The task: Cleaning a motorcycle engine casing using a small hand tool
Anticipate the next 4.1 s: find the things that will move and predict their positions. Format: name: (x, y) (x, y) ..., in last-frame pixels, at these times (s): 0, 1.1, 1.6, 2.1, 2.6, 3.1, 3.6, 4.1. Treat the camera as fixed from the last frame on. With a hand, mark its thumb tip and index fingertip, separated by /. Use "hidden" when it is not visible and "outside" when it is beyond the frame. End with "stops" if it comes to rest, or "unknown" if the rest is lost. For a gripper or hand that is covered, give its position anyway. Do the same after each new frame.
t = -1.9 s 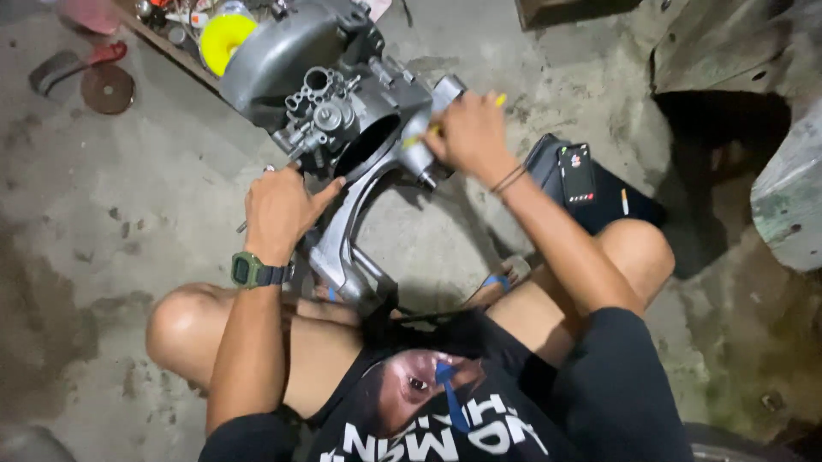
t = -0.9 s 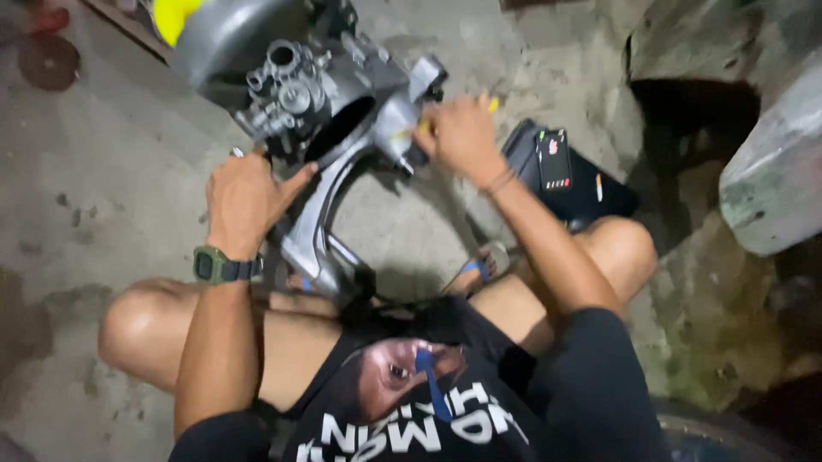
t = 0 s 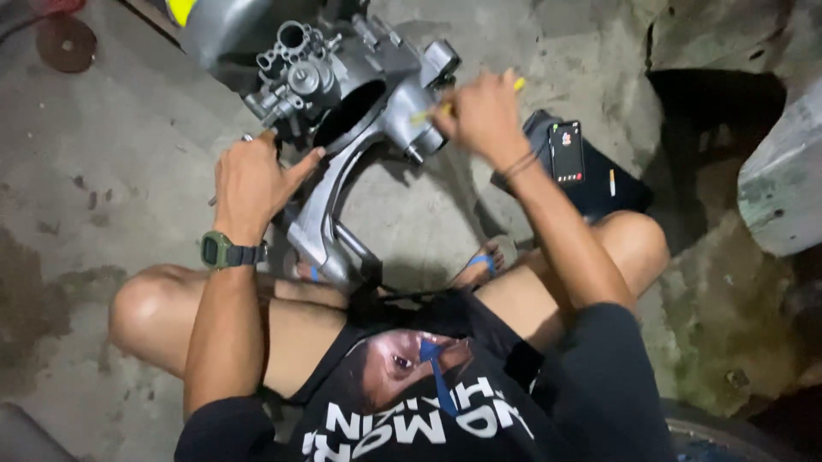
yellow-handled small hand tool: (467, 101) (477, 110) (490, 110) (490, 105) (488, 105) (489, 105) (490, 100) (476, 96)
right hand: (433, 105)/(454, 121) (436, 118)/(452, 116) (452, 120)/(477, 129) (451, 119)/(470, 114) (448, 118)/(471, 112) (454, 118)/(469, 115) (457, 113)/(469, 109) (445, 107)/(455, 106)

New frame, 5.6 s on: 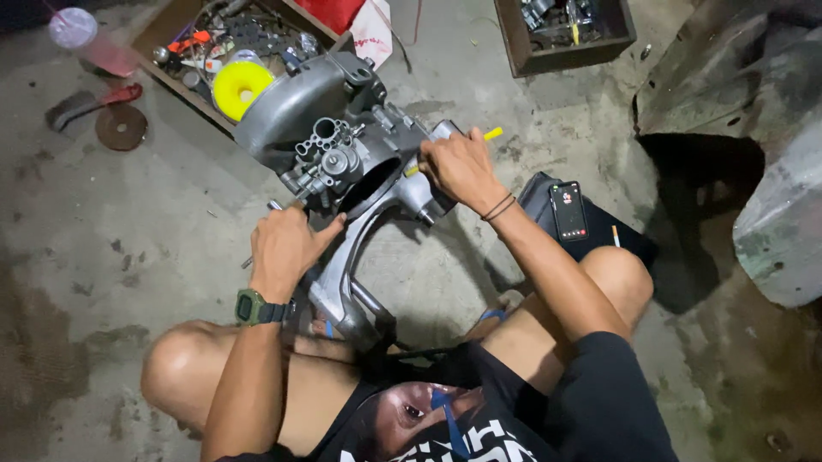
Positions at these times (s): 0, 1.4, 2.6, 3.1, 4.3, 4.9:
yellow-handled small hand tool: (453, 153) (458, 170) (452, 164) (453, 156) (456, 208) (454, 193)
right hand: (422, 166)/(429, 164) (430, 184)/(439, 186) (425, 173)/(437, 182) (421, 169)/(435, 171) (424, 196)/(438, 197) (428, 173)/(433, 171)

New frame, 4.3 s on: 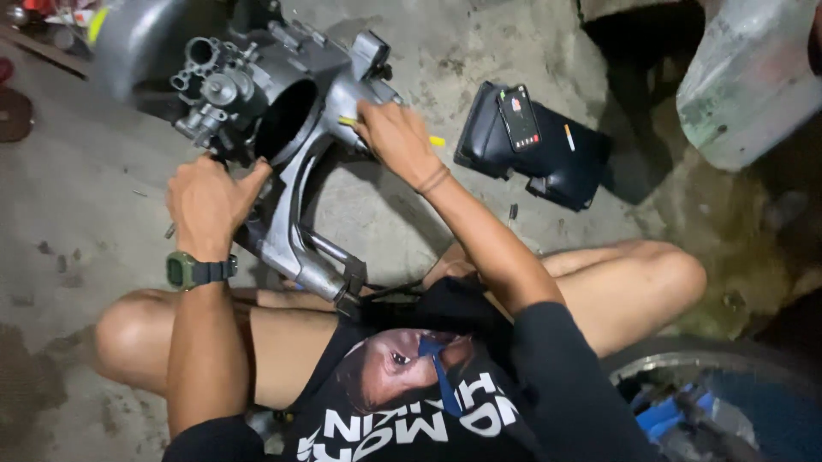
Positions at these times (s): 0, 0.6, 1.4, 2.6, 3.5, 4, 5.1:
yellow-handled small hand tool: (392, 132) (384, 114) (388, 136) (393, 140) (378, 126) stops
left hand: (264, 164)/(215, 185) (263, 163)/(222, 180) (260, 163)/(219, 181) (262, 164)/(224, 183) (260, 165)/(224, 184) (264, 162)/(228, 179) (266, 159)/(233, 176)
right hand: (354, 125)/(370, 124) (350, 96)/(357, 93) (356, 118)/(360, 116) (360, 120)/(371, 117) (340, 112)/(350, 107) (340, 115)/(353, 116) (337, 113)/(349, 120)

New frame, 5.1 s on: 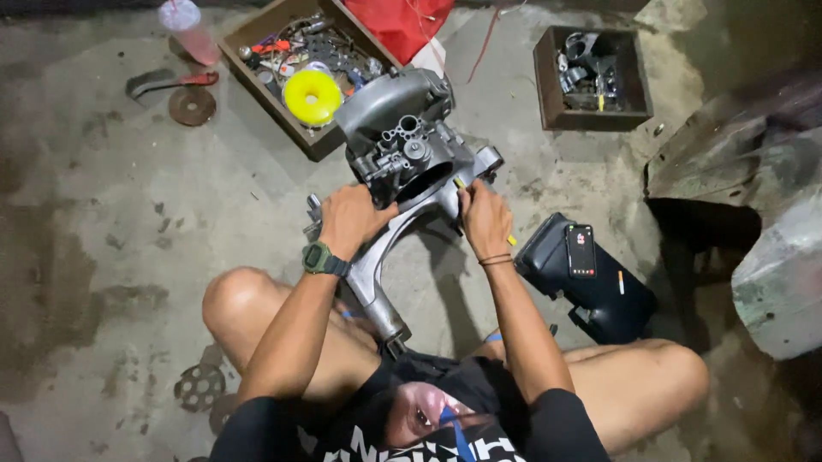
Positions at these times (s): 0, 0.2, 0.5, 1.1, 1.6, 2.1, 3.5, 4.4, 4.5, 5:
yellow-handled small hand tool: (485, 212) (475, 229) (480, 221) (483, 225) (494, 224) (494, 202) (483, 214) (483, 219) (491, 211) (481, 227)
left hand: (401, 203)/(365, 207) (399, 211)/(364, 217) (396, 206)/(356, 209) (396, 206)/(359, 208) (397, 205)/(356, 210) (389, 212)/(355, 206) (387, 215)/(356, 202) (390, 212)/(357, 201) (392, 211)/(358, 199) (402, 200)/(361, 207)
right hand: (464, 190)/(467, 198) (458, 210)/(459, 218) (462, 202)/(462, 209) (465, 204)/(467, 212) (476, 201)/(480, 209) (475, 181)/(483, 184) (464, 190)/(468, 199) (461, 198)/(464, 206) (472, 188)/(476, 196) (460, 205)/(465, 214)

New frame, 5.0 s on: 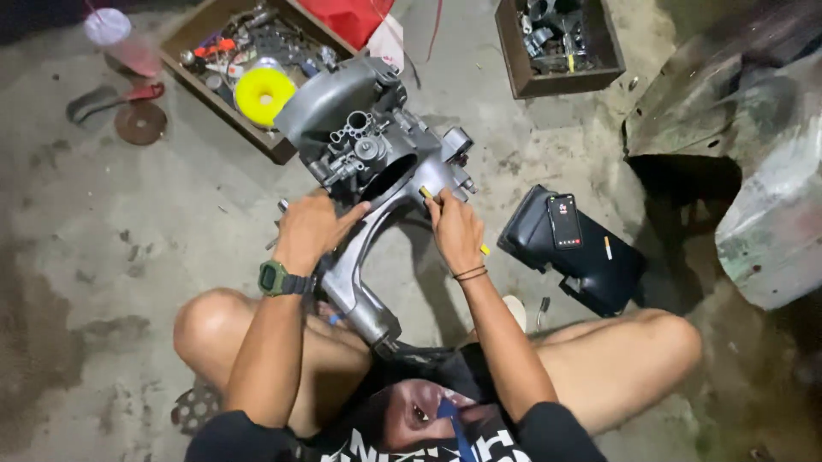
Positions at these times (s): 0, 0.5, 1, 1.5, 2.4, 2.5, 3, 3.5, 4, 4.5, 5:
yellow-handled small hand tool: (453, 221) (460, 209) (457, 204) (459, 223) (458, 208) (455, 196) (551, 209) (591, 253) (573, 223) (453, 199) (462, 209)
right hand: (429, 200)/(435, 208) (439, 185)/(445, 188) (433, 182)/(437, 189) (436, 204)/(442, 209) (432, 189)/(439, 193) (430, 178)/(437, 184) (543, 201)/(554, 188) (587, 252)/(597, 232) (565, 223)/(577, 210) (429, 183)/(441, 183) (434, 189)/(437, 195)

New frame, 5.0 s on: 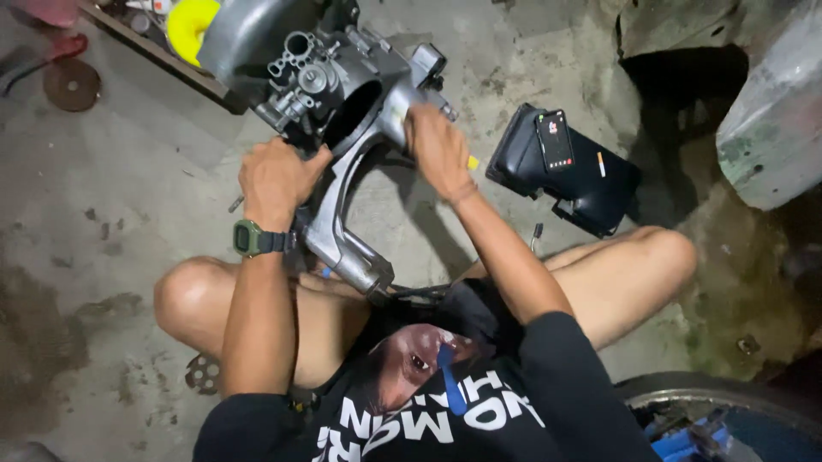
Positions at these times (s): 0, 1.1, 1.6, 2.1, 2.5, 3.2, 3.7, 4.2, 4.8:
yellow-handled small hand tool: (439, 139) (443, 142) (447, 138) (445, 108) (443, 110) (430, 134) (433, 104) (432, 76) (433, 80)
right hand: (406, 119)/(410, 126) (416, 123)/(424, 121) (418, 118)/(432, 123) (419, 84)/(420, 94) (414, 90)/(421, 94) (398, 130)/(403, 132) (406, 113)/(408, 118) (402, 92)/(406, 102) (410, 92)/(411, 101)

